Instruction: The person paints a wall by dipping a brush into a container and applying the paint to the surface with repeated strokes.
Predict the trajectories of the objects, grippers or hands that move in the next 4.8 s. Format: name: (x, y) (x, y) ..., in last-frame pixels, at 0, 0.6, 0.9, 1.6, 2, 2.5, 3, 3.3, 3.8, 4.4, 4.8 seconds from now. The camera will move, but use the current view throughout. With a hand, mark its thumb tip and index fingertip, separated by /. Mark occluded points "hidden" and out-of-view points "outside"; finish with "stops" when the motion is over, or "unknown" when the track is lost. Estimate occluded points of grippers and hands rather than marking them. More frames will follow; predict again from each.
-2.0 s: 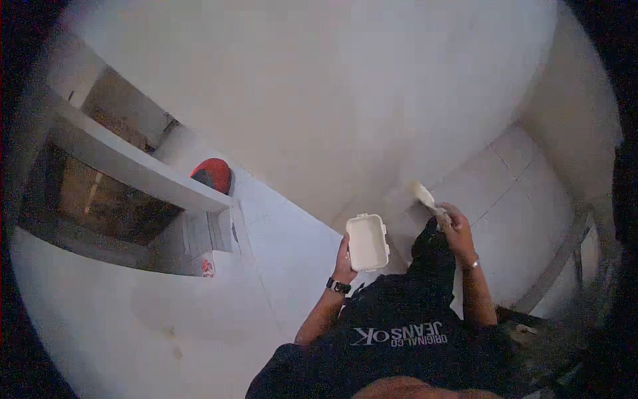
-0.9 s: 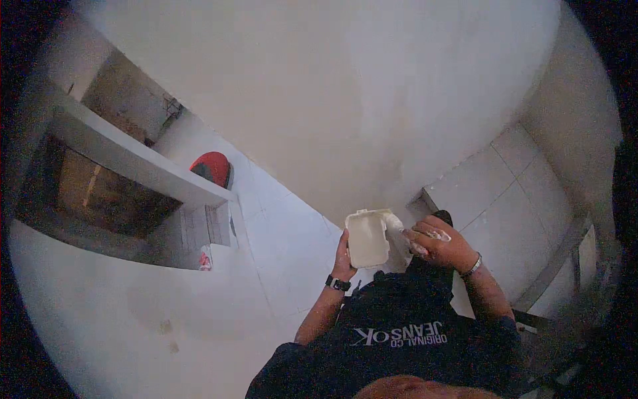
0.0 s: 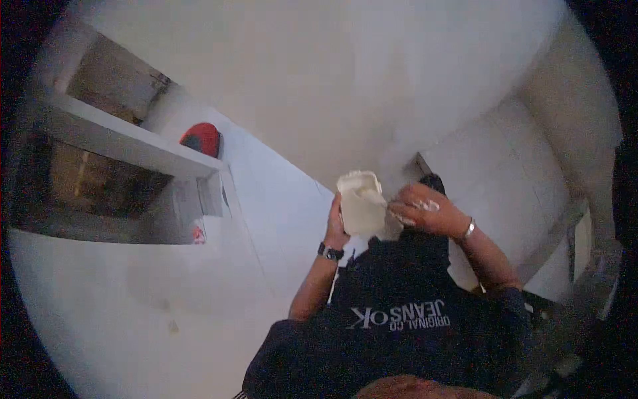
paint-covered paintbrush: (383, 203) (380, 202) (390, 193) (407, 122) (397, 109) (407, 93) (396, 113) (405, 116) (397, 100) (404, 42) (403, 145)
right hand: (406, 219)/(394, 207) (398, 213)/(389, 204) (418, 190)/(411, 189) (422, 133)/(417, 129) (411, 126)/(408, 121) (421, 96)/(414, 99) (407, 125)/(403, 125) (412, 121)/(412, 124) (410, 110)/(405, 108) (429, 62)/(416, 57) (415, 151)/(413, 147)

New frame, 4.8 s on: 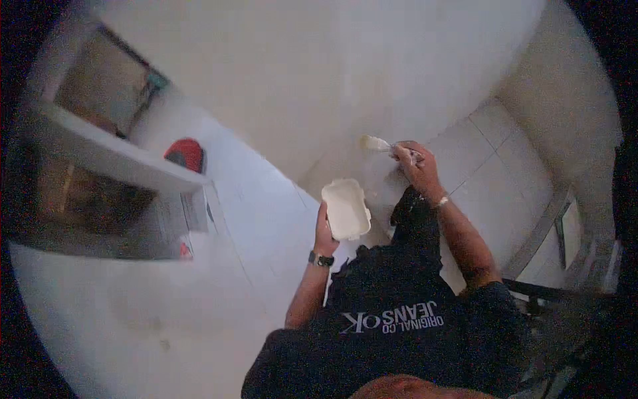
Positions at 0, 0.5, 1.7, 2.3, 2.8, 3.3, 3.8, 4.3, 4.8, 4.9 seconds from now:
paint-covered paintbrush: (387, 148) (361, 208) (376, 83) (378, 139) (366, 73) (378, 95) (376, 121) (373, 81) (403, 128) (419, 145)
right hand: (399, 153)/(397, 149) (378, 218)/(368, 210) (403, 94)/(390, 90) (390, 142)/(385, 145) (397, 87)/(383, 88) (392, 99)/(387, 103) (391, 128)/(385, 128) (390, 84)/(382, 89) (414, 129)/(409, 129) (434, 147)/(429, 147)

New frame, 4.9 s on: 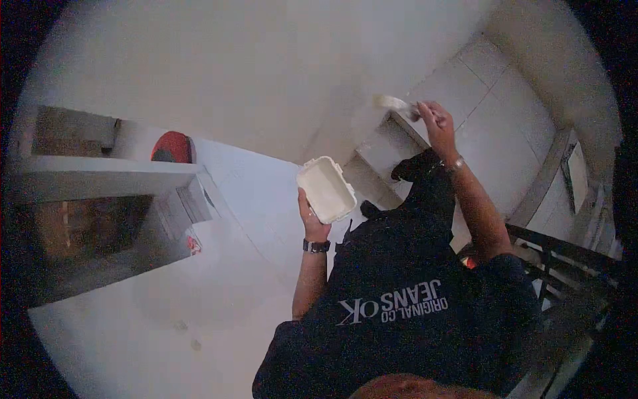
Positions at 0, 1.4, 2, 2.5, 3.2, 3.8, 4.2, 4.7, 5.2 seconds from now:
white plastic paint container: (327, 190) (332, 194) (320, 207) (320, 207) (317, 213) (317, 215) (316, 219) (318, 216) (314, 220)
paint-covered paintbrush: (403, 107) (370, 184) (372, 148) (359, 137) (361, 139) (362, 141) (354, 122) (367, 150) (356, 113)
left hand: (299, 191)/(314, 175) (307, 189)/(324, 175) (297, 198)/(312, 190) (298, 197)/(311, 191) (294, 204)/(307, 196) (296, 204)/(308, 201) (294, 208)/(309, 205) (296, 205)/(309, 201) (290, 211)/(308, 205)
right hand: (420, 108)/(414, 107) (403, 186)/(390, 190) (377, 157)/(375, 155) (366, 145)/(361, 144) (366, 148)/(365, 147) (367, 148)/(365, 148) (367, 133)/(361, 129) (370, 153)/(369, 154) (368, 125)/(363, 122)

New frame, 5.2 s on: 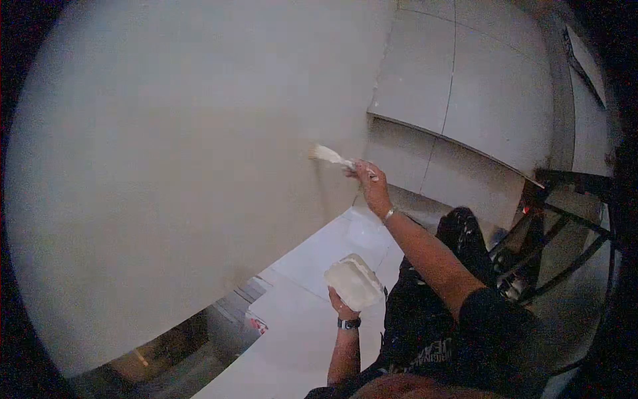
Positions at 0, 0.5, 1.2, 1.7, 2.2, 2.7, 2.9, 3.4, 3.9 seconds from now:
white plastic paint container: (354, 282) (353, 283) (326, 258) (333, 273) (347, 270) (350, 266) (348, 267) (342, 253) (341, 249)
paint-covered paintbrush: (339, 160) (417, 163) (494, 180) (340, 303) (354, 296) (357, 286) (362, 264) (372, 227) (345, 186)
left hand: (327, 287)/(342, 268) (325, 287)/(339, 265) (306, 258)/(315, 241) (310, 271)/(327, 258) (326, 265)/(345, 254) (329, 262)/(347, 251) (327, 264)/(344, 253) (324, 255)/(332, 241) (323, 251)/(332, 238)
right hand: (358, 166)/(352, 163) (435, 163)/(426, 167) (524, 215)/(520, 195) (358, 309)/(341, 309) (372, 303)/(355, 304) (378, 292)/(364, 292) (379, 270)/(378, 263) (389, 234)/(384, 234) (357, 191)/(356, 188)

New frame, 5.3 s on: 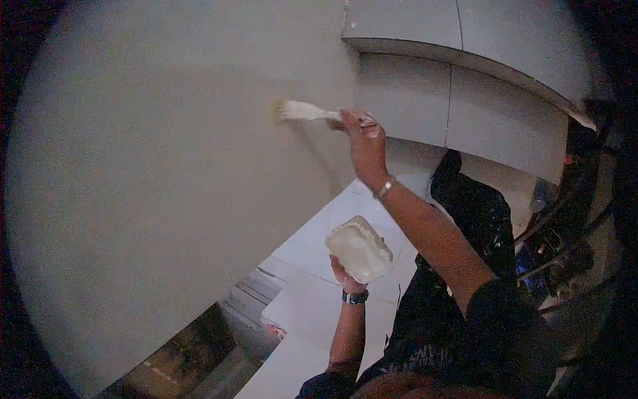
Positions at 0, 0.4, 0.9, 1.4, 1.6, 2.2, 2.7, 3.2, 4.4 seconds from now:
white plastic paint container: hidden hidden (362, 253) (364, 252) (363, 252) (358, 271) (356, 272) (358, 249) (364, 217)
paint-covered paintbrush: (318, 113) (337, 113) (344, 106) (243, 112) (311, 97) (373, 321) (362, 332) (387, 205) (343, 101)
right hand: (344, 114)/(336, 118) (354, 108)/(352, 115) (359, 105)/(357, 109) (285, 96)/(281, 99) (332, 93)/(330, 99) (415, 333)/(393, 332) (407, 350)/(390, 344) (426, 196)/(413, 197) (370, 101)/(367, 99)

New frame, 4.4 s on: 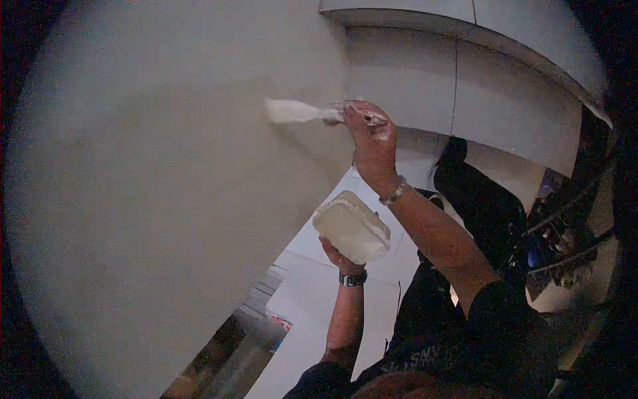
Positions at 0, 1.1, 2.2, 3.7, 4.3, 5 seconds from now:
paint-covered paintbrush: (313, 113) (333, 109) (342, 87) (335, 80) (292, 95) (231, 79)
left hand: (319, 238)/(336, 210) (321, 248)/(334, 222) stops
right hand: (345, 110)/(342, 106) (349, 111)/(347, 110) (356, 84)/(355, 86) (342, 81)/(343, 81) (311, 94)/(308, 93) (269, 64)/(266, 67)

